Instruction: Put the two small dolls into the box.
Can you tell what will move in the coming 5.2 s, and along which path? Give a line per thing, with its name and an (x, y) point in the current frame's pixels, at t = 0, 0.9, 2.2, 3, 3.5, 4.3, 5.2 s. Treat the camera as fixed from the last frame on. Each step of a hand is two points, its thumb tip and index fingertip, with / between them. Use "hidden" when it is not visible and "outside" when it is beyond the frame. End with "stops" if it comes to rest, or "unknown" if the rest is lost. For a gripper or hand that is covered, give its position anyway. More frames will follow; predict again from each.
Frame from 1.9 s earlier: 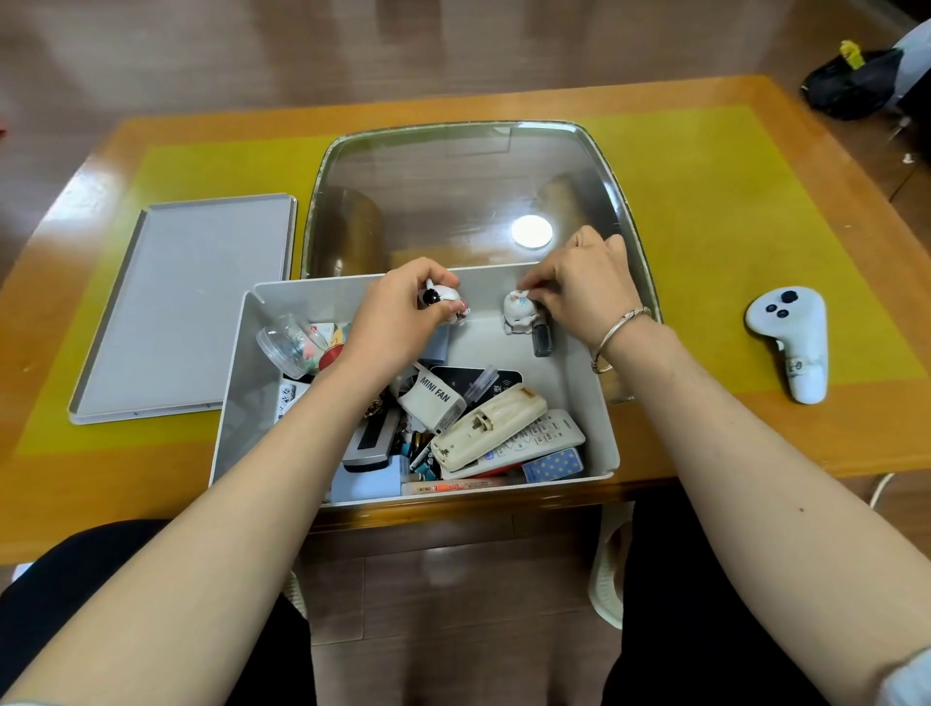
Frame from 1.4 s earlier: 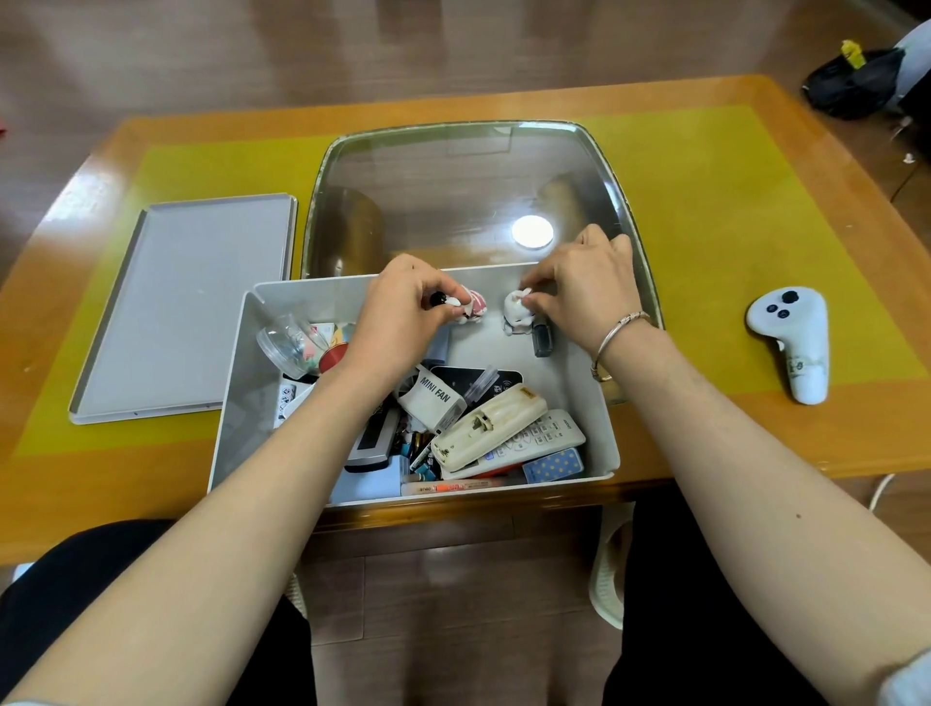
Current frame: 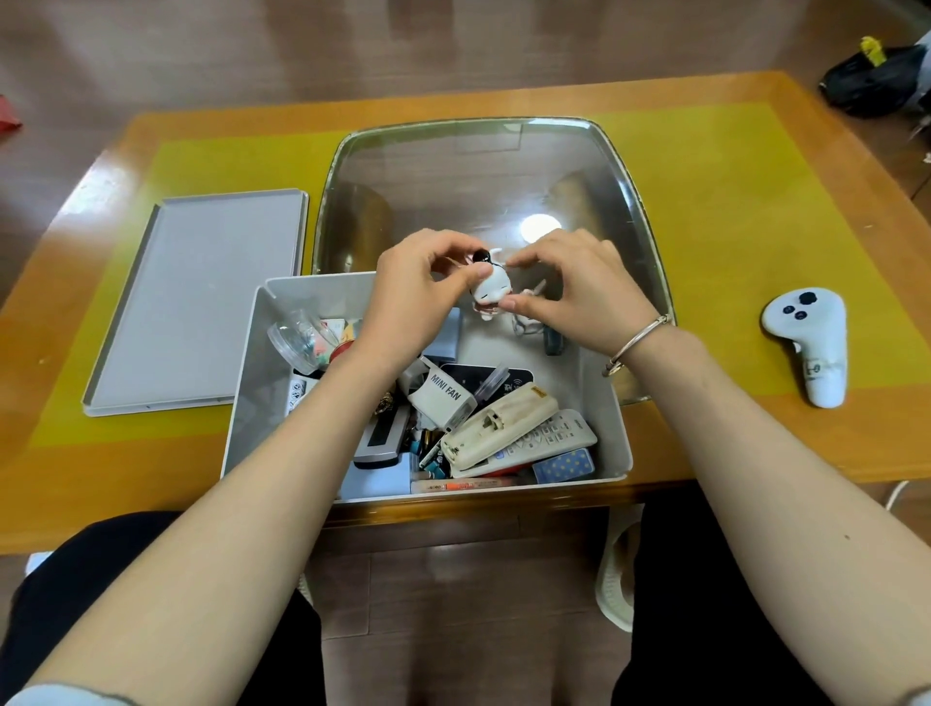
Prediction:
small white doll with black hat: (490, 284) (492, 316) (504, 312) (501, 309) (499, 300) (503, 313) (509, 310)
left hand: (482, 266)/(485, 251) (477, 305)/(484, 288) (480, 331)/(499, 277) (545, 380)/(554, 355) (508, 329)/(499, 328) (490, 321)/(505, 270) (507, 335)/(512, 274)
right hand: (497, 295)/(504, 263) (528, 288)/(531, 273) (533, 283)/(538, 269) (541, 277)/(539, 272) (522, 292)/(531, 281) (537, 290)/(545, 280) (547, 292)/(546, 277)

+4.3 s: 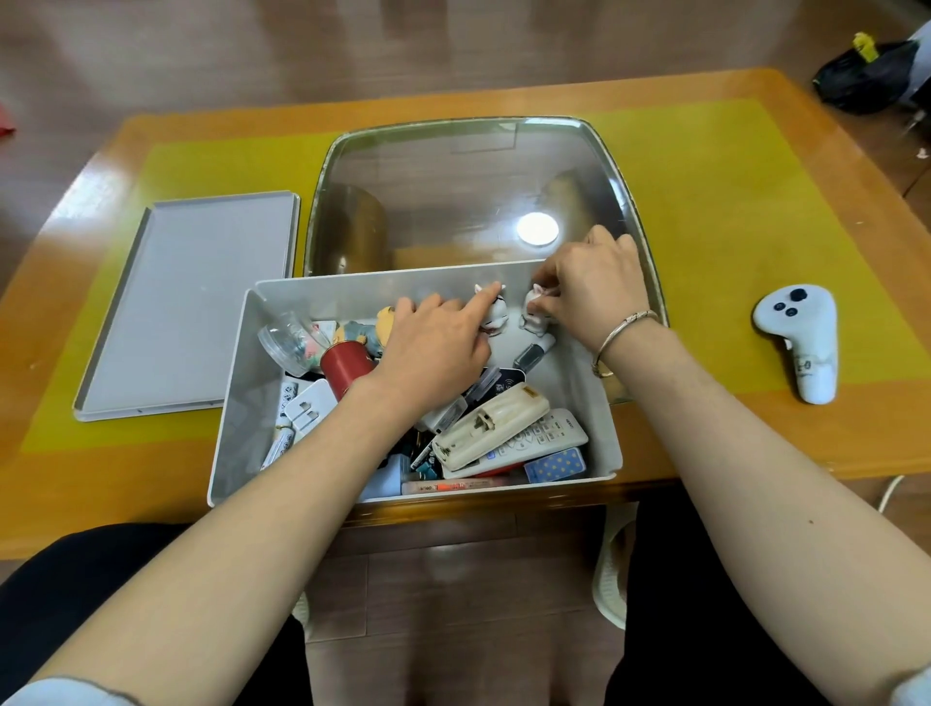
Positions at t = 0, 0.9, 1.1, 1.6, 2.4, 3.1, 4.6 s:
left hand: (480, 321)/(495, 270) (498, 335)/(502, 274) (499, 336)/(503, 273) (503, 339)/(504, 274) (509, 344)/(501, 273) (504, 339)/(499, 293) (554, 381)/(527, 327)
right hand: (528, 289)/(535, 280) (538, 291)/(536, 277) (537, 292)/(538, 276) (546, 286)/(533, 276) (537, 290)/(532, 278) (539, 292)/(538, 276) (534, 281)/(539, 273)

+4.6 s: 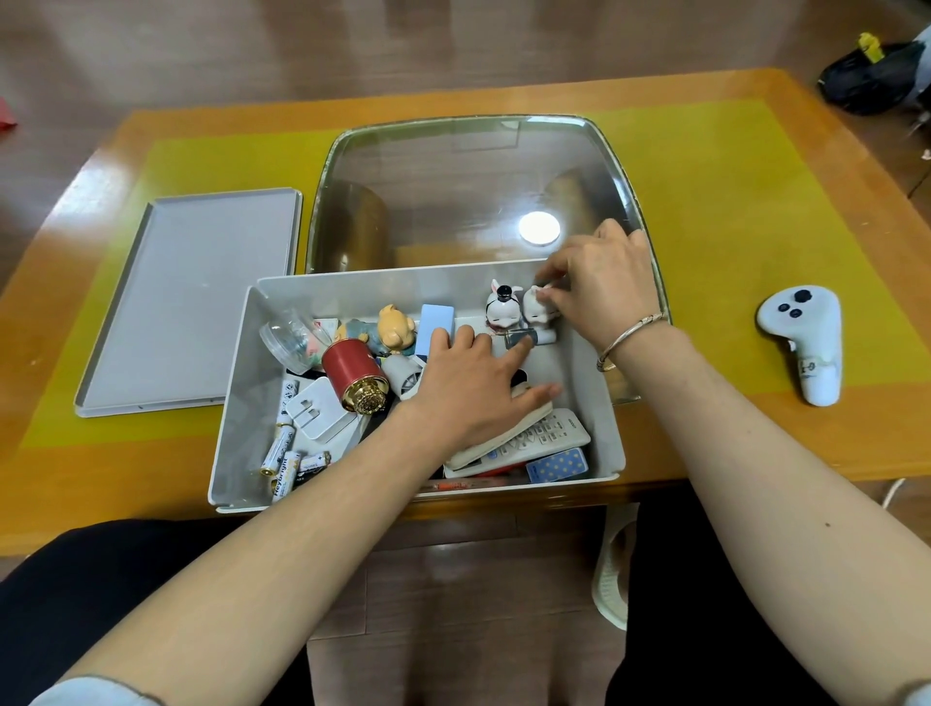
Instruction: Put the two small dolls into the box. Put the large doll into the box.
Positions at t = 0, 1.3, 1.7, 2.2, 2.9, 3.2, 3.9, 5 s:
small white rabbit doll: (537, 306) (534, 307) (534, 308) hidden hidden hidden (520, 314) (520, 314)
large orange doll in blue shirt: (378, 330) (378, 330) (378, 330) (403, 333) (411, 297) (458, 312) (512, 248) (501, 250)
red bottle with gold cap: (355, 376) (355, 376) (355, 376) (355, 376) (355, 376) (355, 376) (355, 376) (312, 323)
light blue charger block: (433, 325) (433, 325) (433, 325) (433, 325) (433, 325) (433, 325) (433, 325) (428, 348)
small dark grey stick gadget: (528, 338) (528, 337) (527, 340) hidden hidden hidden (502, 347) (502, 347)
left hand: (557, 381)/(530, 327) (561, 384)/(531, 327) (557, 382)/(528, 328) (395, 328)/(410, 296) (420, 315)/(427, 273) (463, 330)/(458, 260) (472, 314)/(465, 294) (426, 372)/(440, 320)
right hand: (537, 281)/(542, 272) (530, 280)/(528, 275) (533, 277)/(531, 274) (481, 326)/(467, 321) (462, 330)/(445, 283) (459, 345)/(451, 277) (524, 282)/(538, 233) (511, 286)/(526, 236)

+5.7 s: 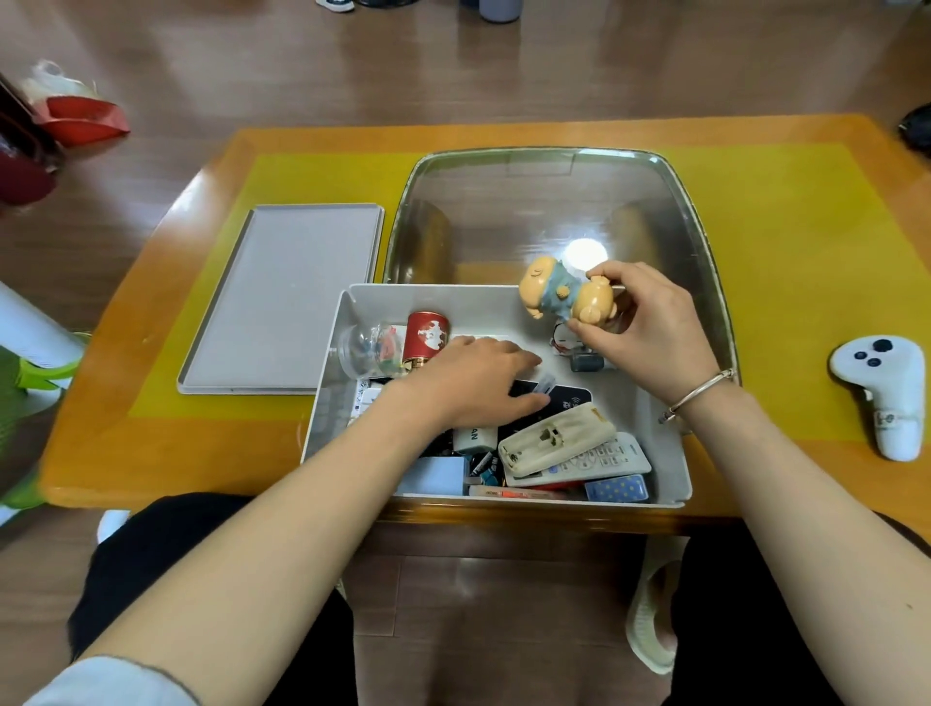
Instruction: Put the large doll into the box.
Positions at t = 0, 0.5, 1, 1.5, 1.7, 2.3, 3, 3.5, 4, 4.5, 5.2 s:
large orange doll in blue shirt: (566, 293) (558, 298) (560, 297) (522, 334) (516, 344) (514, 358) (539, 358) (542, 359) (540, 361) (528, 364) (528, 364)
black mobile phone: (557, 400) (573, 425) (560, 414) (559, 415) (559, 415) (559, 415) (549, 421) (551, 422) (553, 422) (556, 424) (570, 459)
left hand: (548, 393)/(537, 357) (539, 419)/(549, 412) (534, 400)/(517, 374) (513, 416)/(494, 381) (506, 413)/(506, 384) (497, 365)/(489, 362) (508, 364)/(522, 343) (510, 361)/(526, 343) (513, 348)/(518, 336) (495, 333)/(504, 318) (355, 333)/(351, 335)
right hand: (569, 324)/(586, 279) (563, 329)/(580, 287) (564, 328)/(582, 284) (532, 358)/(538, 312) (521, 366)/(528, 321) (565, 373)/(565, 367) (556, 418)/(546, 394) (556, 430)/(569, 408) (543, 428)/(575, 418) (548, 426)/(584, 419) (655, 389)/(649, 307)

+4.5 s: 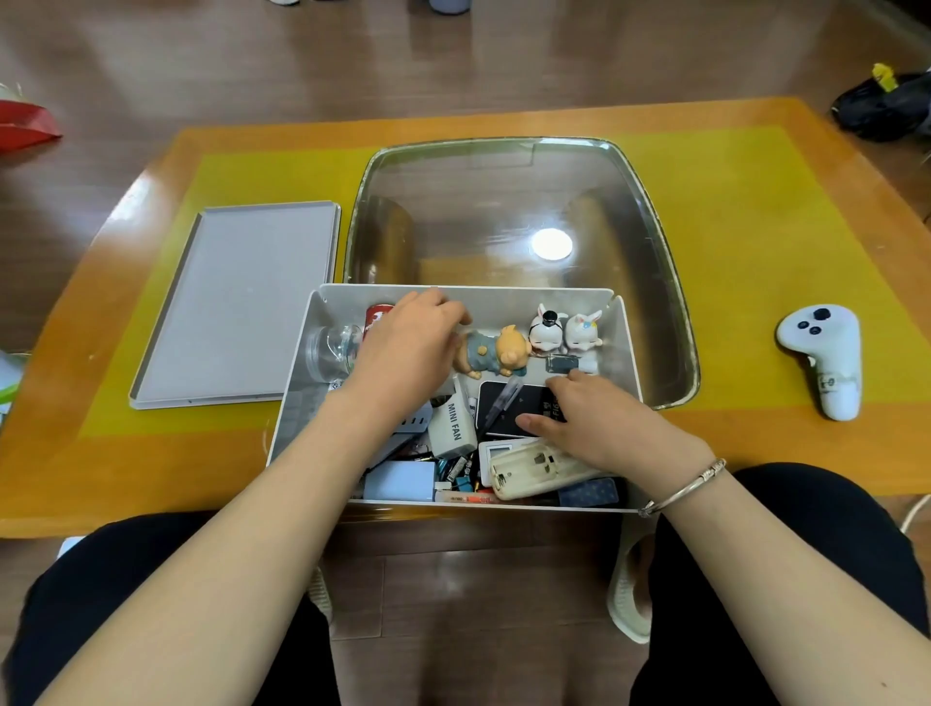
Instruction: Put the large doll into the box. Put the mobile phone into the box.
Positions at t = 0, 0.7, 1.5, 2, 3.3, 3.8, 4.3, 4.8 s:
black mobile phone: (516, 409) (522, 440) (522, 440) (522, 440) (522, 440) (522, 440) (495, 438) (450, 440)
red bottle with gold cap: (378, 314) (378, 314) (378, 314) (378, 314) (398, 322) (386, 300) (349, 366) (276, 326)
clear plastic jar: (332, 352) (332, 352) (346, 349) (354, 348) (507, 404) (412, 449) stops
grey plastic storage box: (463, 397) (464, 403) (483, 386) stops
left hand: (457, 324)/(466, 310) (315, 334)/(311, 336) (362, 377)/(359, 299) (373, 372)/(336, 306) (416, 330)/(385, 303) (397, 325)/(368, 270) (363, 380)/(337, 328) (286, 347)/(245, 302)
right hand: (515, 413)/(551, 404) (615, 369)/(605, 290) (415, 363)/(403, 327) (397, 407)/(401, 341) (513, 404)/(503, 367) (566, 373)/(555, 363) (526, 410)/(544, 374) (510, 352)/(521, 347)

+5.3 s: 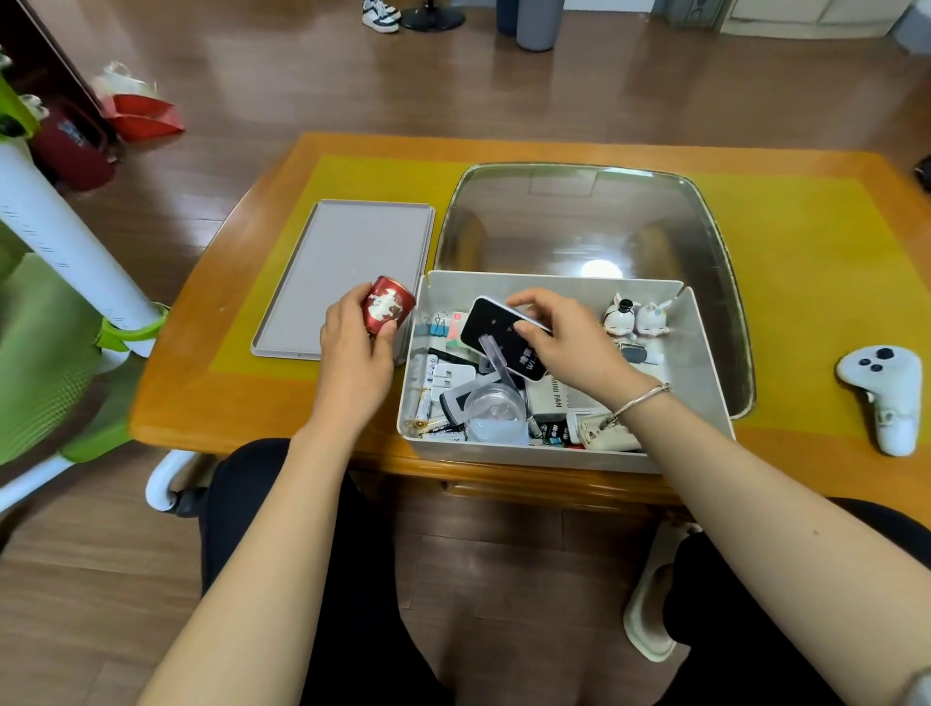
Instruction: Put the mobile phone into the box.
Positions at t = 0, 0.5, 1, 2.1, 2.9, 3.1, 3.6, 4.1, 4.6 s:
black mobile phone: (506, 339) (567, 360) (556, 367) (717, 334) (724, 330) stops
red bottle with gold cap: (386, 306) (453, 337) (458, 351) (449, 348) stops
cream remote without battery cover: (608, 432) (608, 432) (608, 432) (608, 432) (496, 294) (484, 310) (486, 332) (486, 332) hidden
white remote with display and buttons: (576, 423) (576, 423) (576, 423) (576, 423) (576, 423) (576, 423) (646, 426) (618, 381) (476, 311)
left hand: (387, 323)/(366, 280) (457, 360)/(443, 307) (465, 345)/(455, 324) (636, 393)/(614, 370) (484, 318)/(475, 277) (475, 331)/(469, 303) (630, 441)/(628, 404) (587, 378)/(625, 346) (523, 351)/(562, 340)
right hand: (516, 322)/(506, 306) (587, 344)/(573, 335) (570, 345)/(553, 332) (663, 367)/(684, 320) (663, 347)/(687, 313) stops

